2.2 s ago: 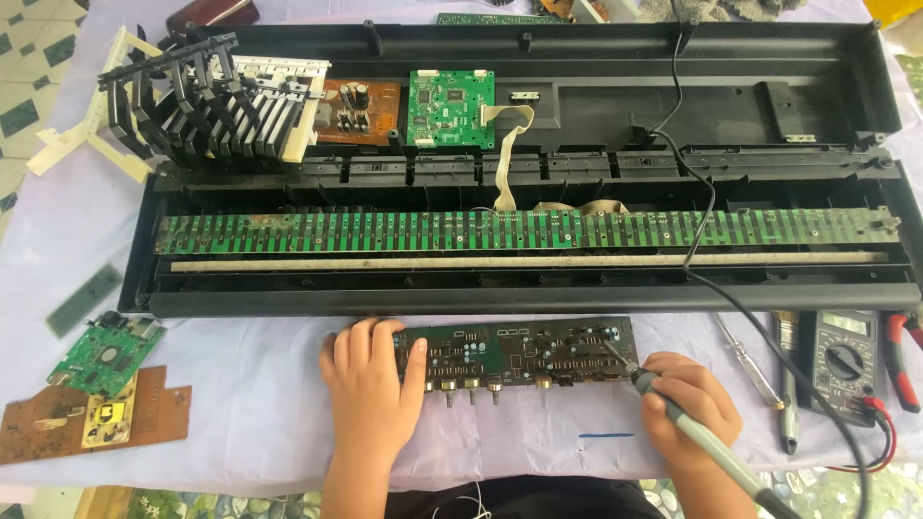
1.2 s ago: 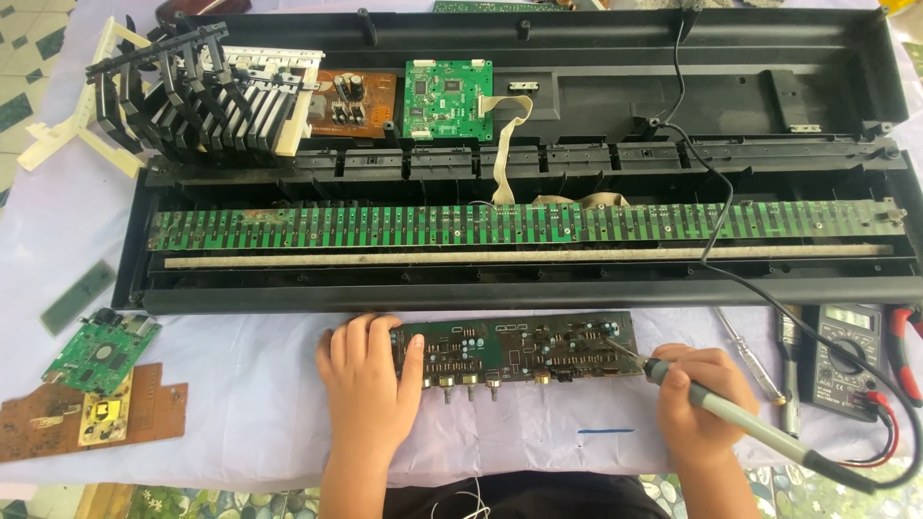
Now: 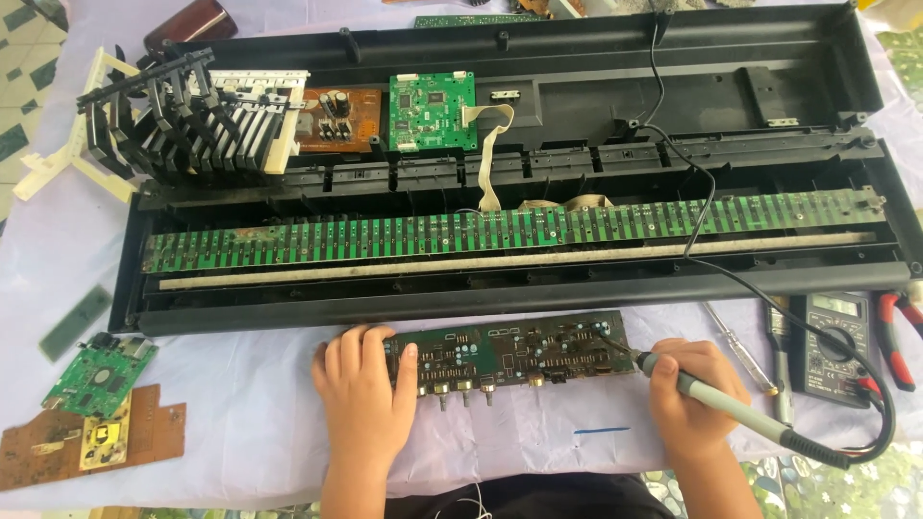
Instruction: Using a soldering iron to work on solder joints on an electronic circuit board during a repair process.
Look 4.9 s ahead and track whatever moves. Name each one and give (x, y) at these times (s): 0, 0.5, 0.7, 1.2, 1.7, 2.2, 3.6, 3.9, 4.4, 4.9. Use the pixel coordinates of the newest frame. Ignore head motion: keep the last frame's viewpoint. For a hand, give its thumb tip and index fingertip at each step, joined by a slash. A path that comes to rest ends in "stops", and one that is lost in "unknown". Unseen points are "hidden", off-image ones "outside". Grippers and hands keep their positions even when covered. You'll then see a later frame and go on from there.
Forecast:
grey soldering iron: (712, 396) (710, 400) (717, 397) (724, 395) (710, 395) (739, 392) (740, 396) (743, 388) stops
right hand: (667, 359)/(662, 365) (656, 363)/(650, 368) (668, 360)/(667, 365) (681, 366)/(677, 371) (662, 366)/(655, 374) (700, 357)/(691, 368) (700, 361)/(689, 363) (703, 352)/(693, 361) (709, 354)/(695, 369) (706, 349)/(692, 363)

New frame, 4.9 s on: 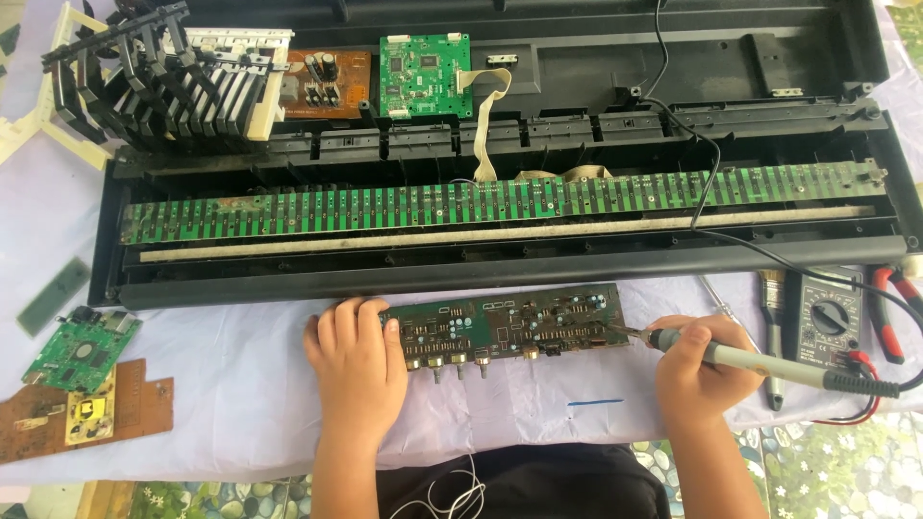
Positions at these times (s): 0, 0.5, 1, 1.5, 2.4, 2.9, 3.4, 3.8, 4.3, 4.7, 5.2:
grey soldering iron: (733, 358) (765, 362) (616, 315) (612, 324) (747, 354) (761, 348) (757, 369) (745, 341) (735, 350) (742, 357) (718, 326)
right hand: (701, 320)/(685, 334) (740, 326)/(718, 344) (614, 327)/(611, 319) (635, 326)/(606, 320) (717, 329)/(679, 336) (733, 325)/(701, 342) (733, 341)/(693, 337) (720, 317)/(680, 332) (709, 324)/(673, 338) (723, 334)/(681, 341) (680, 308)/(651, 321)

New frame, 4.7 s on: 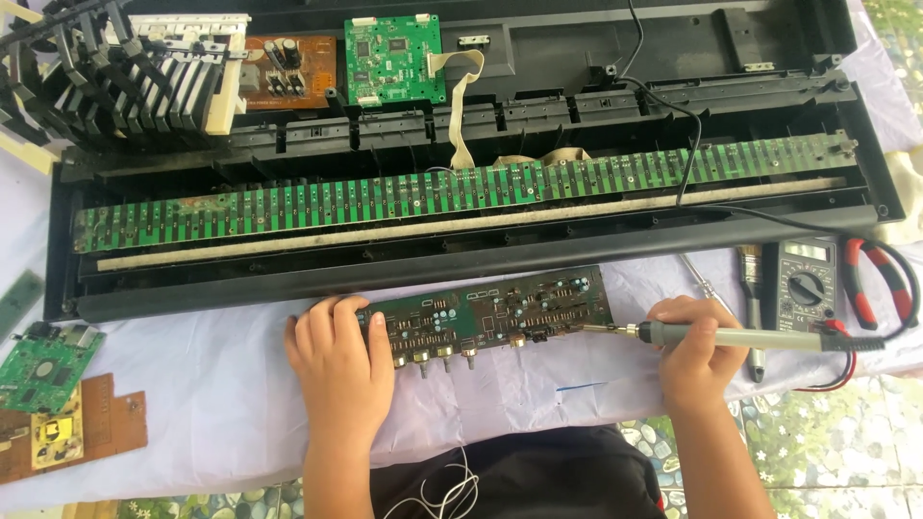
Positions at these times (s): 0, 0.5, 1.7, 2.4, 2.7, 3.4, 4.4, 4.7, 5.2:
grey soldering iron: (724, 336) (699, 307) (682, 282) (682, 286) (698, 281) (682, 270) (695, 272) (693, 277) (698, 285)
right hand: (705, 315)/(664, 324) (662, 291)/(634, 305) (665, 285)/(625, 287) (645, 271)/(624, 283) (668, 264)/(646, 278) (654, 257)/(626, 277) (671, 261)/(638, 276) (664, 266)/(635, 277) (668, 271)/(640, 275)

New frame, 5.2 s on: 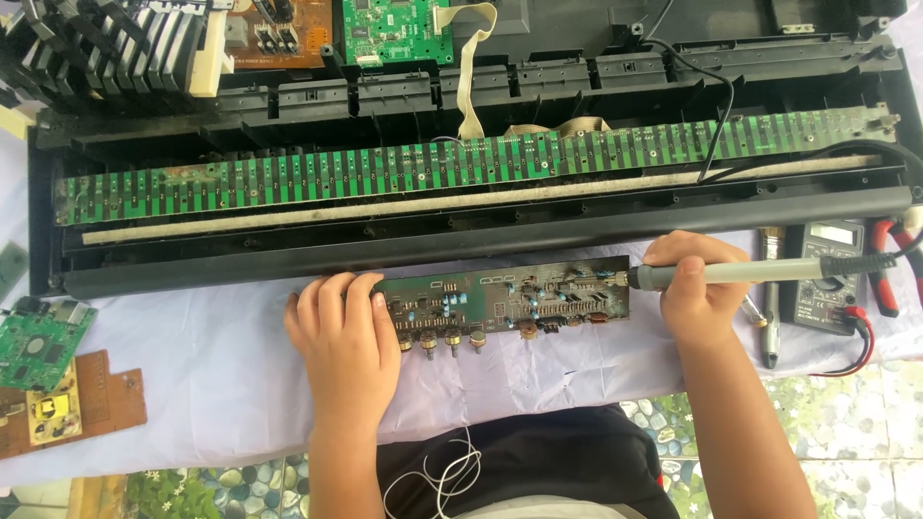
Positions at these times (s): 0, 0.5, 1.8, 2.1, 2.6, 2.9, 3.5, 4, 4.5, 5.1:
grey soldering iron: (721, 272) (718, 282) (707, 287) (708, 284) (697, 282) (696, 280) (697, 278) (691, 282) (652, 197) (593, 201)
right hand: (691, 258)/(657, 259) (687, 269)/(641, 275) (667, 284)/(626, 278) (670, 278)/(632, 273) (650, 263)/(621, 269) (652, 262)/(622, 274) (653, 260)/(623, 268) (642, 266)/(617, 271) (597, 208)/(582, 230) (541, 219)/(575, 245)

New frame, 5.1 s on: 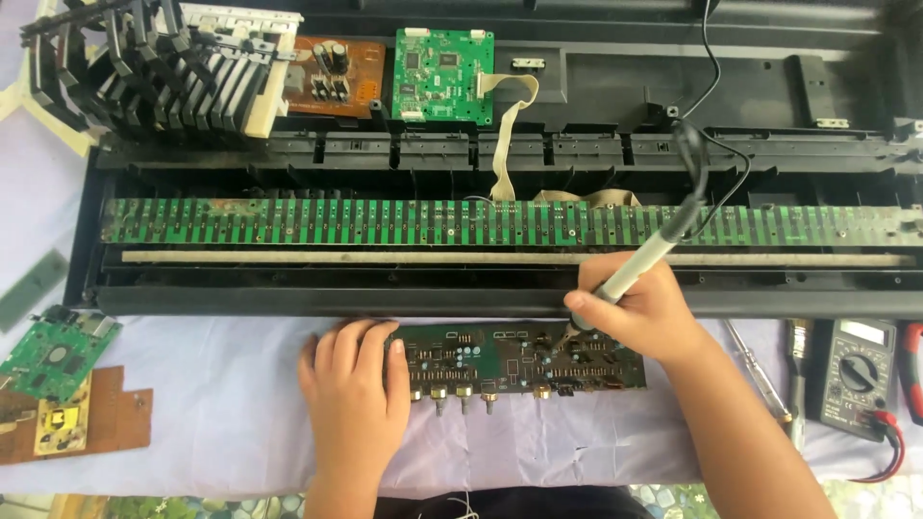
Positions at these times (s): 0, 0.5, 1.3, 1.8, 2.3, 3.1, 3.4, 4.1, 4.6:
grey soldering iron: (620, 281) (631, 290) (627, 295) (633, 290) (639, 287) (633, 299) (631, 304) (630, 296) (629, 294)
right hand: (567, 293)/(598, 321) (578, 308)/(602, 323) (570, 308)/(605, 326) (576, 293)/(618, 319) (586, 285)/(616, 314) (569, 322)/(573, 320) (561, 336)/(569, 329) (565, 319)/(586, 334) (568, 307)/(596, 327)

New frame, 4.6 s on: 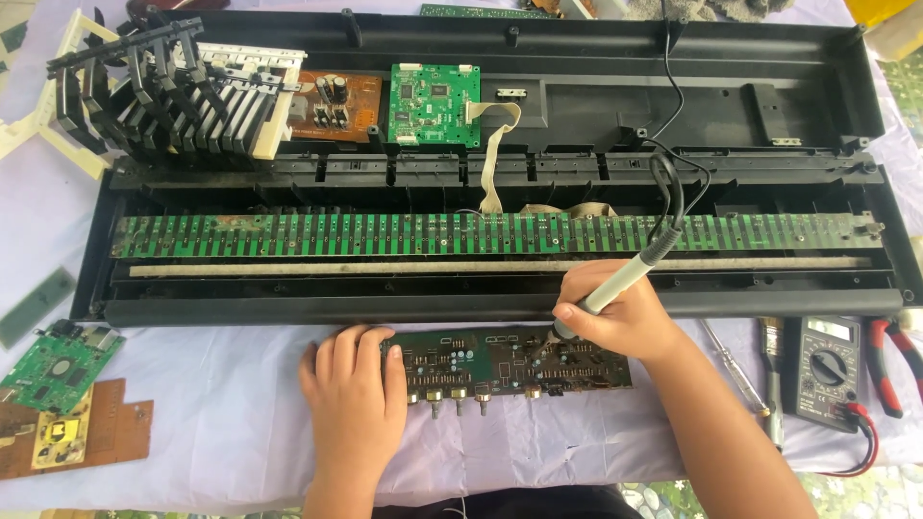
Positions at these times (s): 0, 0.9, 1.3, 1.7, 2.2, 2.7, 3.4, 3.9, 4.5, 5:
right hand: (553, 304)/(580, 324) (549, 317)/(583, 334) (553, 314)/(589, 333) (553, 311)/(599, 330) (553, 308)/(602, 325) (556, 302)/(606, 319) (567, 300)/(614, 320) (573, 297)/(620, 318) (569, 305)/(620, 315) (575, 306)/(624, 321)

